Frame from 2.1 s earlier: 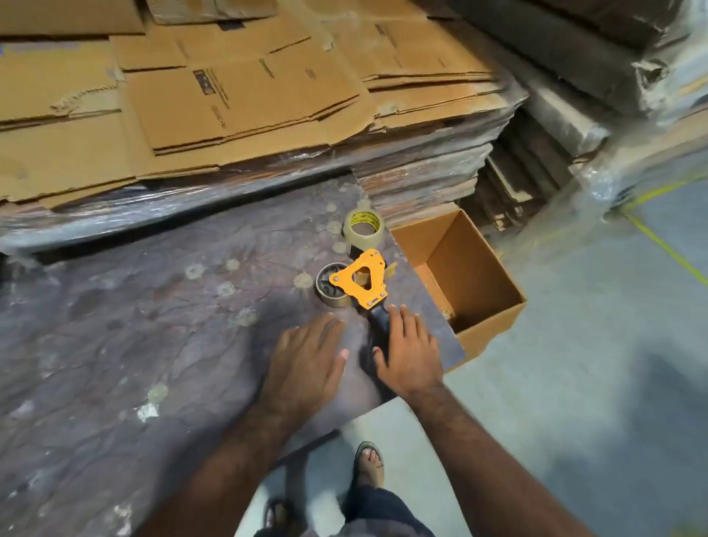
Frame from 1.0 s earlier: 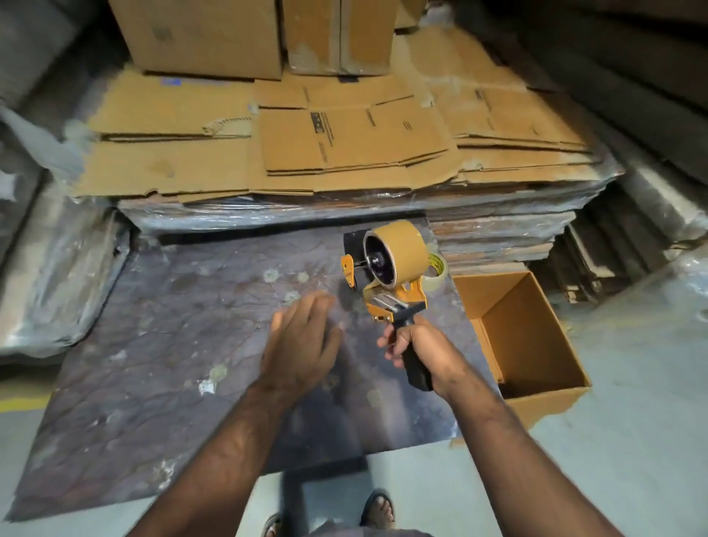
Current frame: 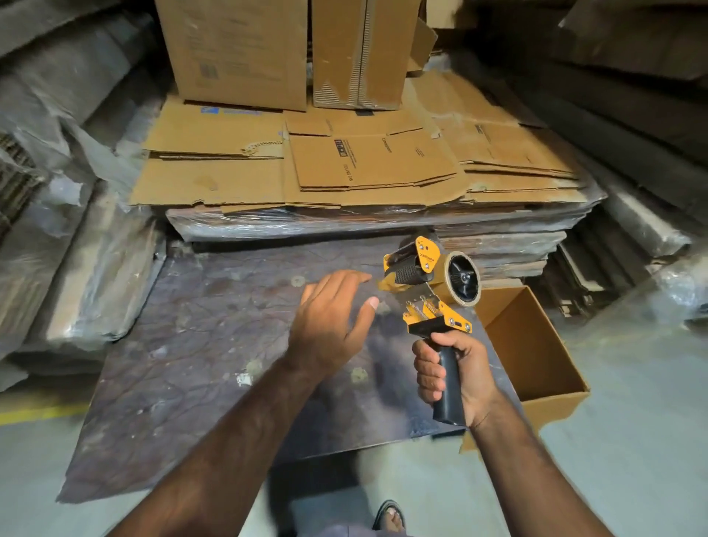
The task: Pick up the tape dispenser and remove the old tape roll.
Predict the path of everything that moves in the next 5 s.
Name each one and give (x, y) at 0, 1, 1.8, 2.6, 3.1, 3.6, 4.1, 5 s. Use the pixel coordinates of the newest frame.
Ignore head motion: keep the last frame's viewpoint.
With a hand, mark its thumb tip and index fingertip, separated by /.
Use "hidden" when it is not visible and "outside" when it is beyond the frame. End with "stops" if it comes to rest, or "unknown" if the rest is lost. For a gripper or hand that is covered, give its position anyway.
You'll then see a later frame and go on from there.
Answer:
yellow tape dispenser with black handle: (431, 310) (491, 305) (475, 293) (405, 284) (388, 286) (388, 287) (396, 282) (400, 297)
thin brown tape roll: (456, 278) (528, 281) (505, 266) (433, 247) (413, 250) (411, 251) (421, 244) (414, 244)
left hand: (371, 298)/(367, 280) (462, 272)/(459, 274) (453, 252)/(433, 242) (365, 263)/(363, 274) (367, 265)/(354, 278) (363, 276)/(360, 264) (370, 279)/(361, 253) (383, 271)/(378, 278)
right hand: (426, 344)/(430, 361) (489, 336)/(489, 354) (473, 325)/(472, 336) (387, 314)/(393, 322) (373, 317)/(375, 326) (373, 320)/(375, 326) (380, 313)/(385, 321) (394, 320)/(398, 333)

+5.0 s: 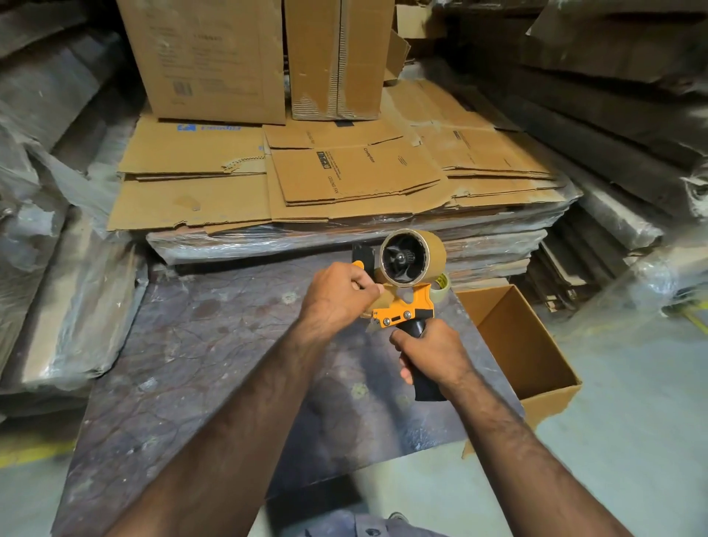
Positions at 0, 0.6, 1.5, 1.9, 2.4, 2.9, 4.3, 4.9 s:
yellow tape dispenser with black handle: (399, 311) (398, 306) (384, 319) (384, 322) (388, 331) (391, 323) (433, 307) (433, 314)
thin brown tape roll: (410, 258) (398, 250) (388, 264) (386, 267) (390, 275) (393, 272) (413, 261) (408, 270)
left hand: (381, 287)/(376, 294) (420, 257)/(417, 277) (406, 255)/(392, 238) (397, 290)/(396, 239) (383, 265)/(381, 255) (385, 258)/(376, 246) (393, 259)/(405, 237) (392, 265)/(402, 230)
right hand: (396, 336)/(400, 349) (388, 328)/(392, 340) (378, 343)/(391, 352) (387, 350)/(396, 359) (396, 367)/(402, 376) (398, 358)/(404, 367) (438, 327)/(453, 332) (439, 335)/(457, 345)

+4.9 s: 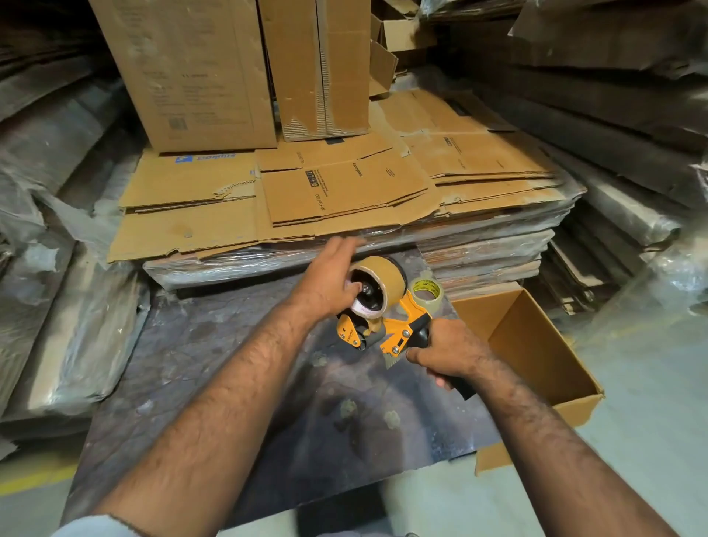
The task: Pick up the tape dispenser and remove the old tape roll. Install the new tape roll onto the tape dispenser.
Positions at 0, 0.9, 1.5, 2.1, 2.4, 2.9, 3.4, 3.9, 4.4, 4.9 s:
yellow tape dispenser with black handle: (402, 330) (387, 308) (383, 313) (416, 298) (424, 299) (424, 335) (427, 331) (466, 334) (464, 327) (380, 319)
thin brown tape roll: (375, 286) (346, 279) (347, 278) (360, 272) (335, 285) (367, 291) (364, 281) stops
clear tape roll with yellow core: (427, 296) (427, 296) (427, 296) (427, 296) (427, 296) (427, 296) (427, 296) (426, 293) (401, 309) (326, 237)
left hand: (356, 282)/(365, 246) (341, 273)/(342, 257) (347, 286)/(338, 271) (364, 280)/(352, 279) (335, 283)/(328, 294) (365, 293)/(360, 296) (373, 295)/(368, 291) (435, 303)/(418, 267) (421, 311)/(392, 301) (311, 222)/(315, 243)
right hand: (408, 351)/(427, 361) (396, 325)/(408, 318) (391, 333)/(403, 329) (423, 321)/(431, 331) (414, 326)/(420, 332) (415, 364)/(415, 364) (416, 354)/(414, 354) (456, 357)/(461, 356) (461, 351)/(466, 352) (378, 350)/(380, 353)

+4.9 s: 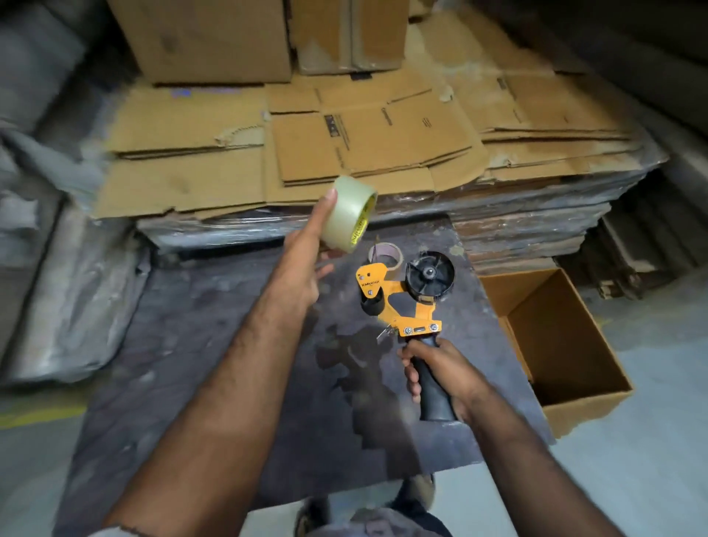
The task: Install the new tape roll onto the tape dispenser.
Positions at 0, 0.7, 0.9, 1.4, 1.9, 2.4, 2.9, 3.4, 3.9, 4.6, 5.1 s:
yellow tape dispenser with black handle: (409, 321) (356, 346) (373, 349) (409, 346) (407, 343) (409, 344) (407, 334) (404, 331) (406, 333) (411, 329) (435, 310)
clear tape roll with yellow core: (348, 214) (369, 273) (399, 277) (429, 269) (427, 265) (427, 274) (421, 266) (418, 252) (418, 264) (412, 254) (383, 269)
left hand: (332, 196)/(335, 222) (388, 338)/(346, 232) (418, 350)/(375, 237) (460, 327)/(393, 236) (462, 314)/(394, 234) (462, 329)/(394, 251) (458, 324)/(390, 238) (455, 296)/(385, 223) (443, 318)/(381, 234) (435, 306)/(373, 221) (398, 295)/(366, 248)
right hand: (403, 357)/(406, 364) (335, 382)/(332, 395) (343, 382)/(346, 397) (383, 382)/(389, 399) (390, 379)/(396, 395) (387, 378)/(392, 390) (384, 367)/(390, 379) (391, 365)/(392, 377) (389, 368)/(393, 377) (409, 358)/(416, 375) (439, 332)/(458, 333)

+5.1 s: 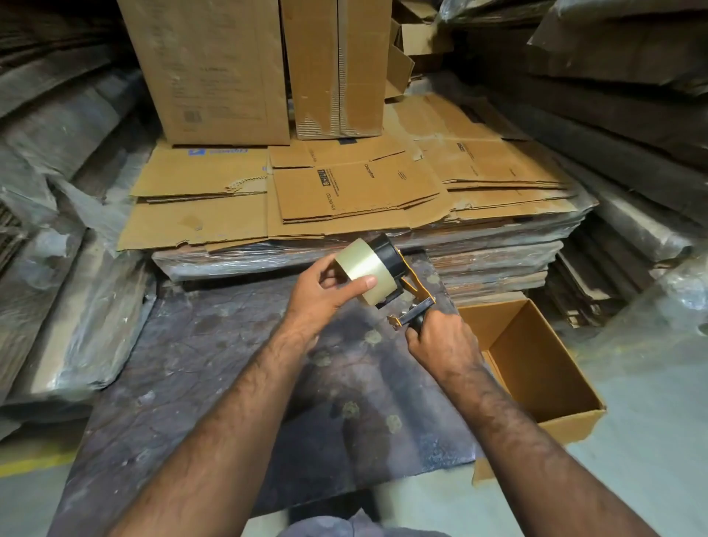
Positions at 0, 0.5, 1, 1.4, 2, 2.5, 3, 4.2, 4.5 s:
yellow tape dispenser with black handle: (408, 308) (392, 320) (378, 334) (380, 332) (374, 329) (386, 325) (388, 315) (402, 297) (403, 307)
clear tape roll with yellow core: (365, 271) (363, 274) (377, 280) (383, 281) (380, 276) (387, 275) (387, 264) (419, 254) (410, 259)
left hand: (376, 285)/(352, 257) (384, 296)/(347, 250) (388, 247)/(341, 272) (392, 248)/(351, 280) (395, 294)/(358, 259) (394, 293)/(364, 289) (392, 284)/(374, 299) (387, 282)/(375, 274) (400, 290)/(384, 289)
right hand: (412, 324)/(428, 327) (397, 337)/(409, 337) (377, 359)/(389, 367) (376, 355)/(388, 363) (367, 356)/(369, 366) (372, 351)/(375, 358) (367, 338)/(371, 352) (394, 327)/(395, 335) (391, 334)/(392, 342)

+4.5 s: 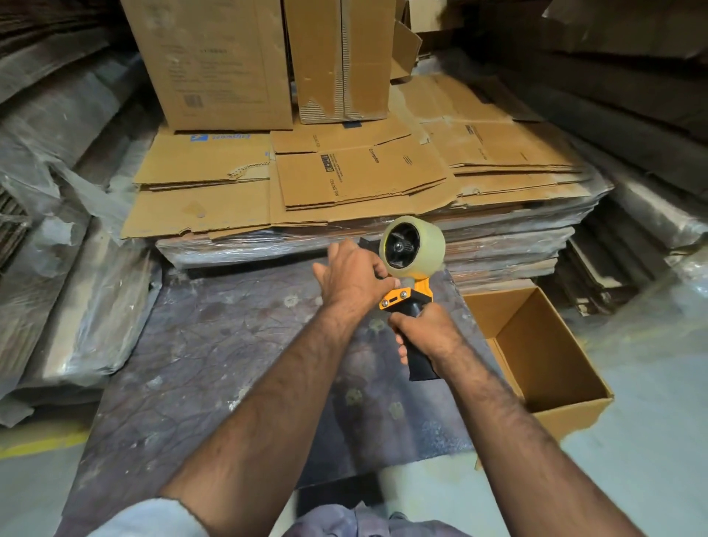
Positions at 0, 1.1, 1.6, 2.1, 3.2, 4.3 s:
yellow tape dispenser with black handle: (405, 296) (411, 286) (409, 288) (420, 293) (422, 312) (405, 308)
clear tape roll with yellow core: (413, 247) (431, 250) (431, 254) (444, 265) (438, 277) (422, 270)
left hand: (402, 278)/(386, 277) (351, 261)/(357, 268) (382, 300)/(377, 288) (365, 280)/(363, 280) (388, 253)/(373, 243) (365, 251)/(345, 251)
right hand: (393, 323)/(393, 331) (395, 316)/(403, 323) (392, 318)/(407, 325) (403, 312)/(417, 323) (413, 347)/(425, 351) (394, 346)/(409, 351)

